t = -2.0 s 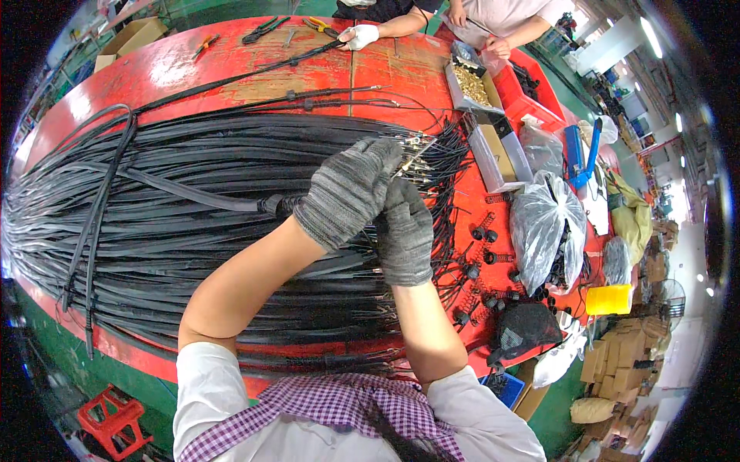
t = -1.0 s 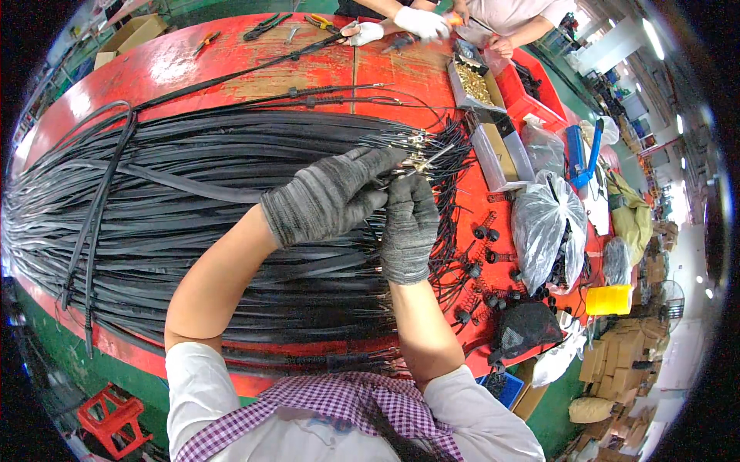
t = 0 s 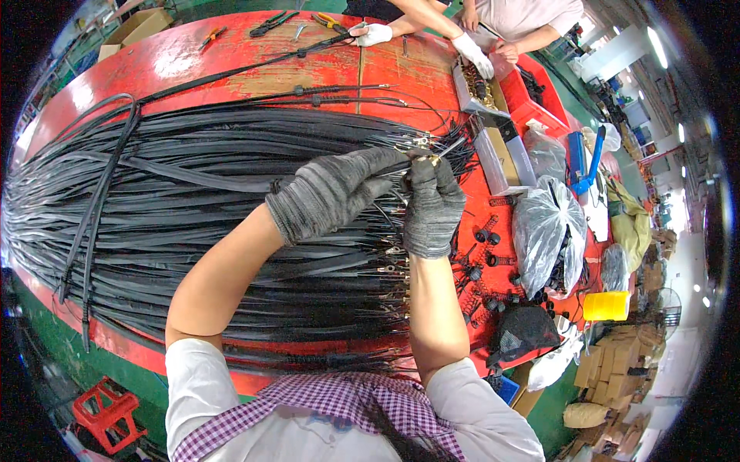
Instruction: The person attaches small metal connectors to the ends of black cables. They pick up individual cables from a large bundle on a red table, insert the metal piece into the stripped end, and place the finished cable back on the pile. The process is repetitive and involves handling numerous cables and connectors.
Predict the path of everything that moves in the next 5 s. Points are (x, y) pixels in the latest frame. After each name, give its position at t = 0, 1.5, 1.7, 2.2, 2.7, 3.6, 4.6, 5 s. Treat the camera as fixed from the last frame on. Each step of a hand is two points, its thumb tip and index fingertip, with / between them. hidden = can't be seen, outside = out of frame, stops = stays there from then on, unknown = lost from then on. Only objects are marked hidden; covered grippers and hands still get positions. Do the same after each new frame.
black sleeved cable with rubber boot: (277, 186) (311, 99) stops
left hand: (389, 185)/(400, 158) (360, 96)/(358, 89) (361, 106)/(359, 94) (368, 109)/(367, 95) (367, 111)/(364, 105) (343, 89)/(341, 86) (351, 87)/(352, 79) (373, 110)/(374, 101)
right hand: (413, 164)/(411, 157) (434, 101)/(432, 99) (423, 108)/(424, 102) (384, 104)/(377, 91) (387, 108)/(385, 103) (389, 121)/(391, 111) (392, 113)/(399, 100) (395, 110)/(401, 103)

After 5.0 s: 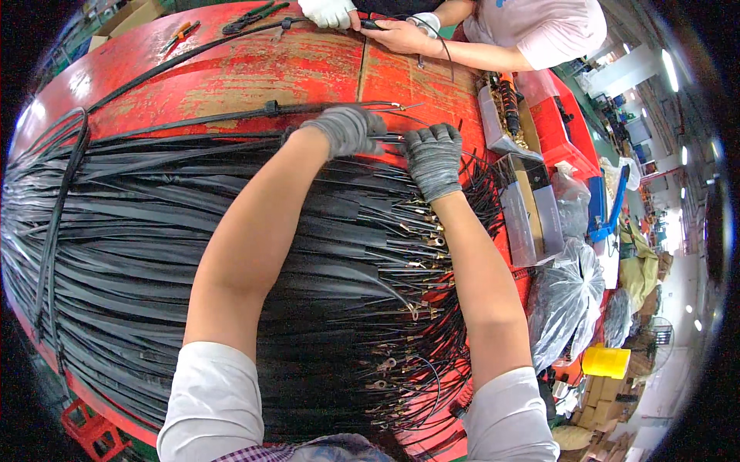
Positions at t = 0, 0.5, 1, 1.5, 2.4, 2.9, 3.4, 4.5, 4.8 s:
black sleeved cable with rubber boot: (288, 135) (288, 132) (286, 134) (288, 132) (269, 132) (272, 130) stops
left hand: (371, 146)/(373, 132) (388, 126)/(386, 121) (392, 120)/(385, 108) (395, 124)/(394, 109) (345, 136)/(344, 119) (349, 134)/(344, 118) (346, 135)/(344, 117) (341, 134)/(342, 114) (340, 138)/(342, 118)
right hand: (401, 146)/(410, 137) (413, 137)/(422, 126) (427, 109)/(417, 116) (420, 109)/(413, 107) (400, 132)/(407, 133) (372, 148)/(377, 142) (373, 147)/(377, 141) (329, 225)/(345, 189) (328, 225)/(345, 189)

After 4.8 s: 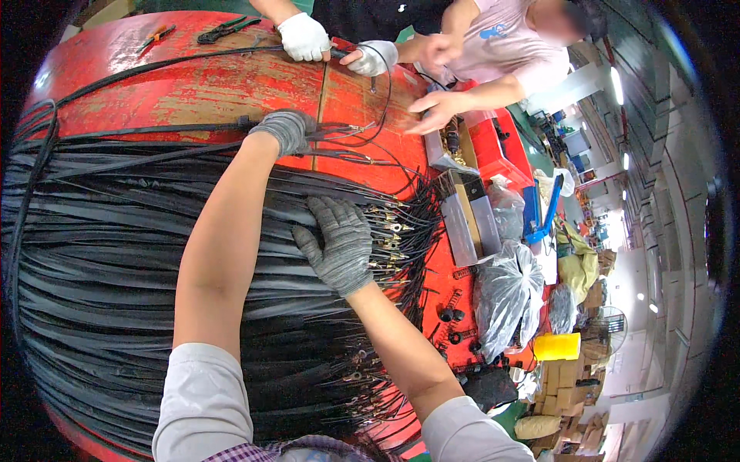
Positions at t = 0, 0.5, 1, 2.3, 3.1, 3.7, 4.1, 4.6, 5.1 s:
black sleeved cable with rubber boot: (244, 139) (250, 119) (250, 105) (243, 130) stops
left hand: (304, 155)/(306, 137) (312, 119)/(314, 100) (311, 94)/(315, 84) (316, 90)/(318, 82) (279, 77)/(287, 64) (279, 77)/(286, 65) (283, 78)/(289, 67) stops

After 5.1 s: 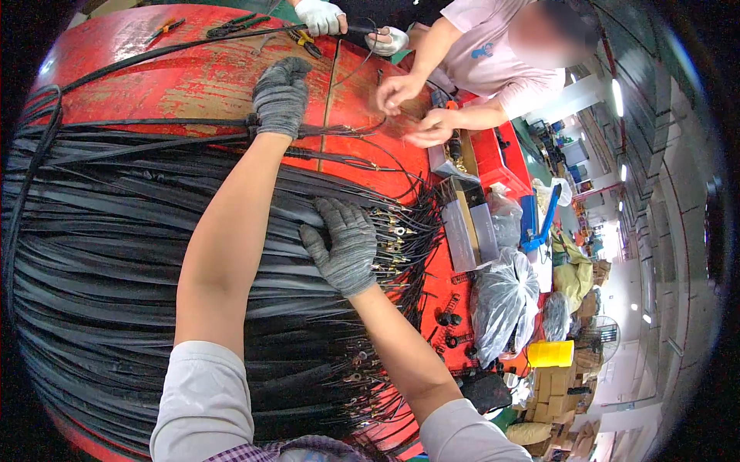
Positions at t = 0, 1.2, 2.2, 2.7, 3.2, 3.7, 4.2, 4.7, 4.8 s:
black sleeved cable with rubber boot: (252, 128) (237, 132) (244, 133) (243, 136) (238, 137) (238, 136) (240, 135) (247, 136) (247, 136)
black sleeved cable with rubber boot: (250, 120) (240, 119) (250, 120) (252, 120) (248, 120) (250, 119) (252, 119) (271, 59) (271, 59)
left hand: (298, 76)/(305, 67) (333, 135)/(329, 122) (355, 139)/(352, 124) (347, 136)/(347, 131) (349, 135)/(341, 129) (345, 139)/(347, 122) (351, 141)/(347, 127) (319, 86)/(323, 68) (315, 81)/(317, 69)

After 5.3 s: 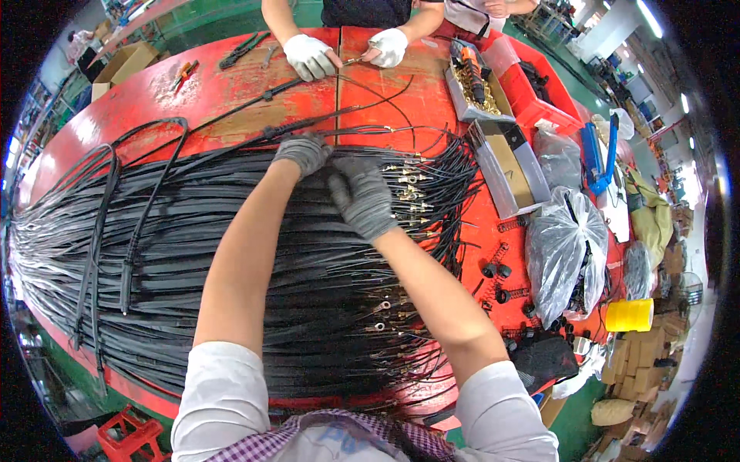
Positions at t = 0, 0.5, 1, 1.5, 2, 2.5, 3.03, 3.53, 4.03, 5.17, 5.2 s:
black sleeved cable with metal terminals: hidden hidden hidden (330, 158) (326, 160) (329, 157) (321, 125) (329, 203) (318, 215) (328, 200) (328, 199)
left hand: (330, 148)/(320, 140) (330, 155)/(324, 156) (328, 163)/(323, 162) (345, 155)/(340, 145) (342, 161)/(337, 153) (344, 158)/(340, 151) (329, 126)/(322, 124) (354, 209)/(359, 186) (344, 237)/(353, 221) (352, 222)/(358, 206) (352, 220)/(358, 205)
right hand: (337, 178)/(343, 162) (376, 158)/(390, 153) (383, 169)/(397, 175) (386, 161)/(397, 151) (377, 184)/(384, 174) (379, 185)/(383, 173) (379, 168)/(397, 151) (386, 207)/(386, 193) (484, 266)/(474, 265) (457, 230)/(417, 228) (462, 229)/(417, 225)

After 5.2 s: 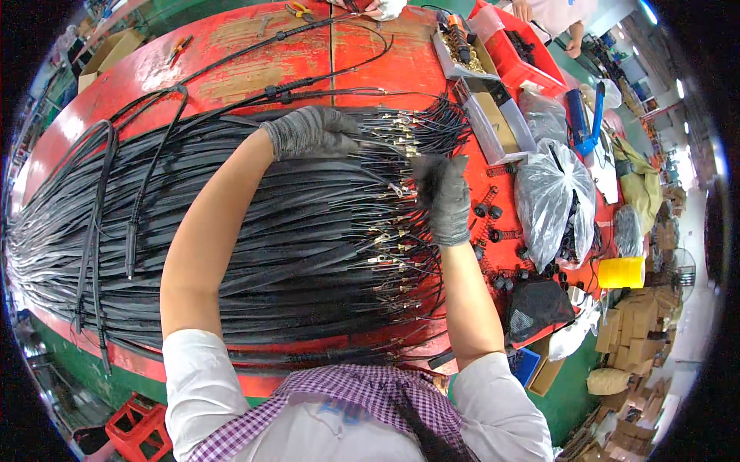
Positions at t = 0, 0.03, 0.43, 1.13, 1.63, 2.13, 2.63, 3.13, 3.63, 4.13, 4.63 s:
black sleeved cable with metal terminals: (330, 135) (330, 135) (329, 128) (337, 122) (342, 127) (339, 126) (346, 132) (351, 129) stops
left hand: (352, 153)/(357, 141) (353, 151)/(357, 140) (360, 127)/(362, 132) (361, 113)/(360, 118) (363, 130)/(362, 135) (367, 125)/(366, 113) (369, 134)/(369, 128) (373, 130)/(372, 124) stops
right hand: (449, 155)/(411, 159) (453, 153)/(411, 156) (453, 134)/(405, 144) (461, 136)/(411, 129) (402, 147)/(403, 141) (409, 146)/(412, 133) (418, 146)/(416, 140) (422, 145)/(419, 139) (418, 162)/(414, 149) (427, 163)/(411, 158) (440, 164)/(414, 161)

